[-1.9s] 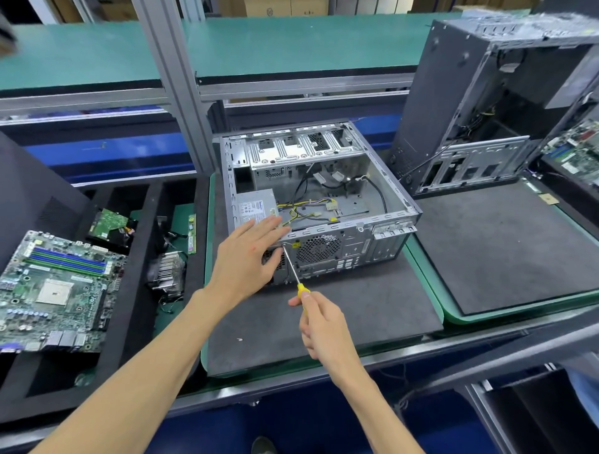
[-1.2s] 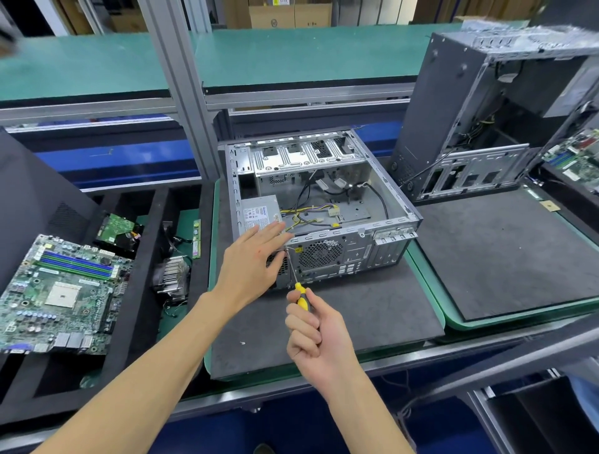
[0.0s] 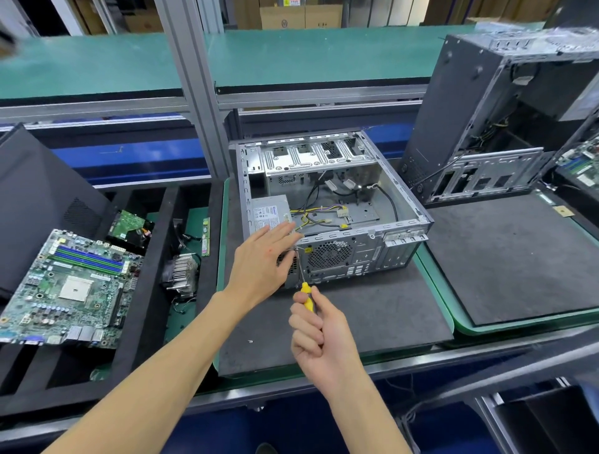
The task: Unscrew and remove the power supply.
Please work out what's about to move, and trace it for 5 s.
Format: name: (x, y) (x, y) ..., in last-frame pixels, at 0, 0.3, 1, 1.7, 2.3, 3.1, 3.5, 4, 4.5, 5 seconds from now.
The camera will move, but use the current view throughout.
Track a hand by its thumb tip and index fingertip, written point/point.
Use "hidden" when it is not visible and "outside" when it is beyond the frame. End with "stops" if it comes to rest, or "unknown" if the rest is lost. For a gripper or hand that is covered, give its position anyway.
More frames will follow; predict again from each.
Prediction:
right hand: (306, 289)/(299, 302) (307, 291)/(297, 313) (307, 293)/(300, 304) (301, 291)/(293, 317) (303, 295)/(286, 306) (304, 300)/(290, 304) (304, 304)/(289, 305) (302, 304)/(292, 305) (297, 306)/(285, 305) (302, 303)/(295, 308)

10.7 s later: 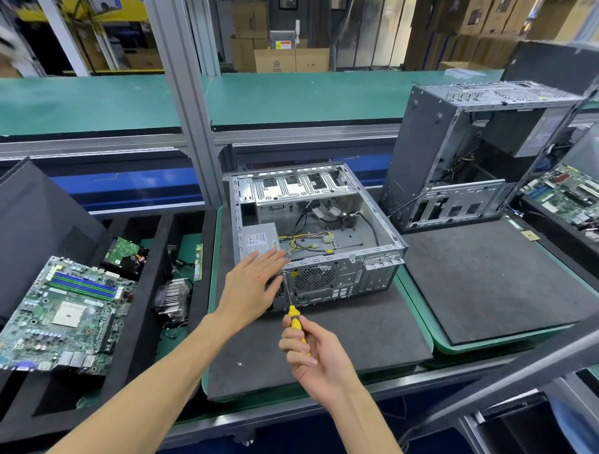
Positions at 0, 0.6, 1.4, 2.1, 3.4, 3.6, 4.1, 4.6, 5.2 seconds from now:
right hand: (294, 321)/(284, 322) (304, 314)/(286, 324) (297, 321)/(277, 329) (295, 316)/(297, 327) (296, 322)/(282, 332) (297, 317)/(288, 328) (299, 317)/(287, 323) (307, 315)/(285, 332) (304, 317)/(286, 329)

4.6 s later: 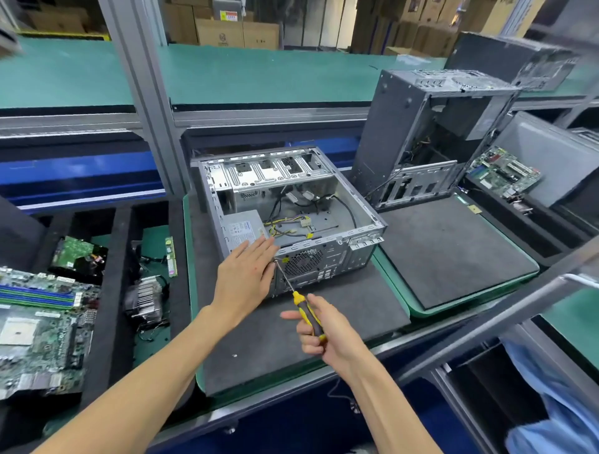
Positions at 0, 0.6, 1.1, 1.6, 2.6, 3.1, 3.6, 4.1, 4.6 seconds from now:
left hand: (270, 262)/(274, 244) (269, 263)/(274, 244) (269, 264)/(275, 245) (269, 264)/(275, 248) (273, 264)/(277, 262) stops
right hand: (305, 299)/(285, 317) (301, 301)/(286, 314) (302, 306)/(289, 318) (296, 306)/(289, 314) (299, 307)/(286, 315) (292, 306)/(284, 315) (293, 308)/(274, 322) (293, 312)/(284, 319) (283, 310)/(288, 313)

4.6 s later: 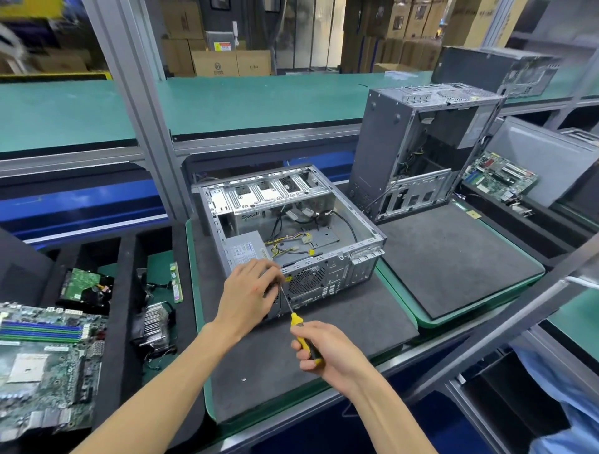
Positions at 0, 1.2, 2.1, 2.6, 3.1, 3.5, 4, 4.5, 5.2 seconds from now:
right hand: (288, 330)/(294, 333) (292, 328)/(298, 335) (296, 326)/(282, 338) (293, 328)/(289, 336) (293, 322)/(295, 334) (293, 323)/(288, 336) (296, 330)/(287, 338) (289, 334)/(295, 335) (292, 335)/(289, 339)

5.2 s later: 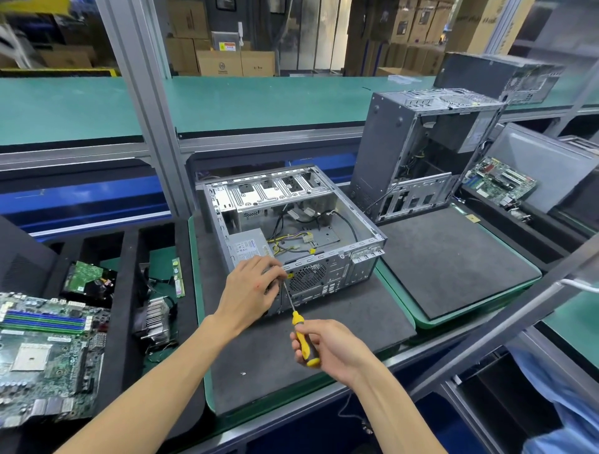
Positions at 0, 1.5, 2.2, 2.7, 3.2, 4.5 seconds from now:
yellow-handled screwdriver: (298, 319) (301, 323) (271, 326) (262, 327) (257, 327) (262, 324)
left hand: (274, 283)/(281, 278) (270, 322)/(275, 319) (245, 294)/(250, 277) (239, 297)/(251, 279) (242, 297)/(251, 279) (243, 293)/(251, 278)
right hand: (293, 330)/(289, 334) (302, 330)/(294, 335) (275, 331)/(263, 340) (267, 332)/(252, 339) (260, 333)/(248, 343) (262, 330)/(250, 336)

